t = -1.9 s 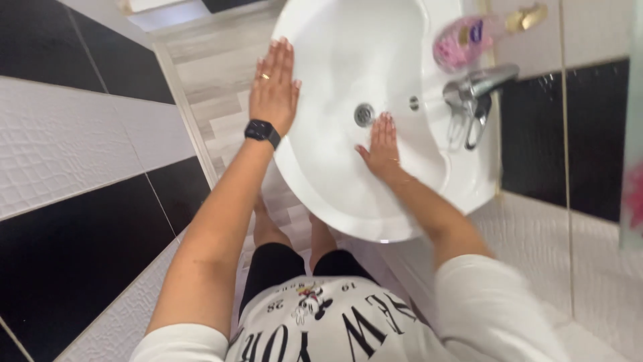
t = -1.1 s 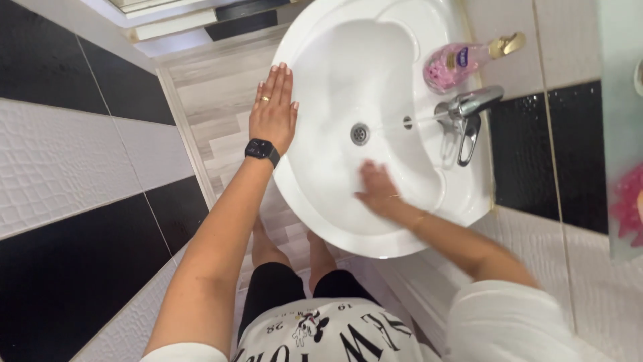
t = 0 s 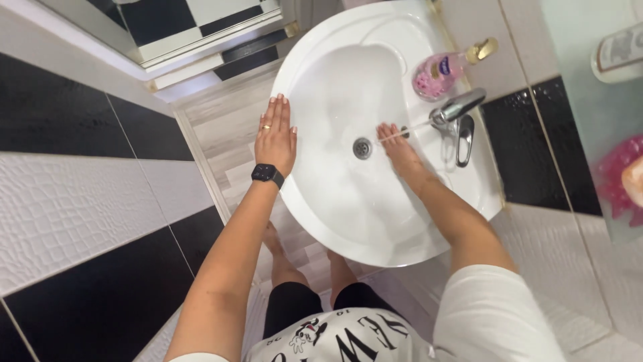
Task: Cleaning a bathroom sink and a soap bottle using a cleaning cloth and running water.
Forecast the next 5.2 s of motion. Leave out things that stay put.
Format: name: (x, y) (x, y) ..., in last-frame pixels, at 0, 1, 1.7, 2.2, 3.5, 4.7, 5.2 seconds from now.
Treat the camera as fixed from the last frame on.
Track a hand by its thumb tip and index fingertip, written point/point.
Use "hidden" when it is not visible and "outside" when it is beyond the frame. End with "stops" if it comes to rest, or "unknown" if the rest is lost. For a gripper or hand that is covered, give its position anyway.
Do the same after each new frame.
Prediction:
right hand: (387, 151)/(377, 130) (326, 65)/(359, 64) (318, 142)/(317, 118) (357, 190)/(367, 164) (334, 145)/(347, 123) (305, 145)/(317, 123) (373, 193)/(385, 165)

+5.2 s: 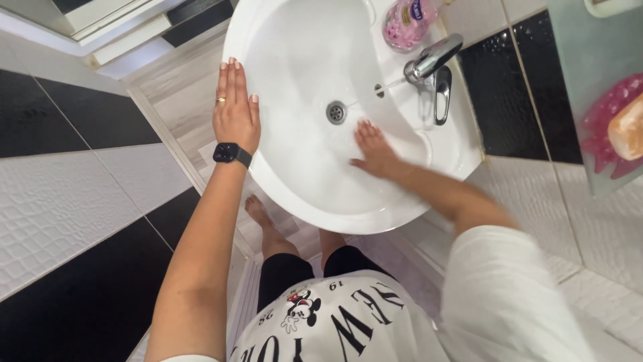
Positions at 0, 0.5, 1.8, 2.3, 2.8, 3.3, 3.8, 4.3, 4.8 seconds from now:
left hand: (253, 96)/(236, 62) (243, 98)/(223, 63) (376, 86)/(383, 96) (350, 115)/(340, 114) (320, 139)/(317, 129) (316, 125)/(317, 118) (302, 121)/(311, 99) (273, 80)/(262, 37) (340, 48)/(354, 15)
right hand: (349, 162)/(359, 130) (276, 57)/(294, 29) (393, 92)/(385, 93) (375, 111)/(373, 108) (430, 193)/(425, 167) (336, 199)/(339, 200) (304, 90)/(293, 93) (373, 73)/(375, 86) (387, 71)/(385, 82)

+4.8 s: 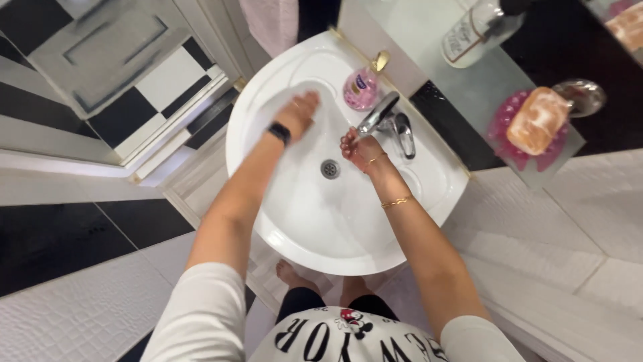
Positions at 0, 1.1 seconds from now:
left hand: (311, 124)/(314, 100) (305, 190)/(301, 185)
right hand: (351, 131)/(351, 139) (358, 190)/(355, 186)

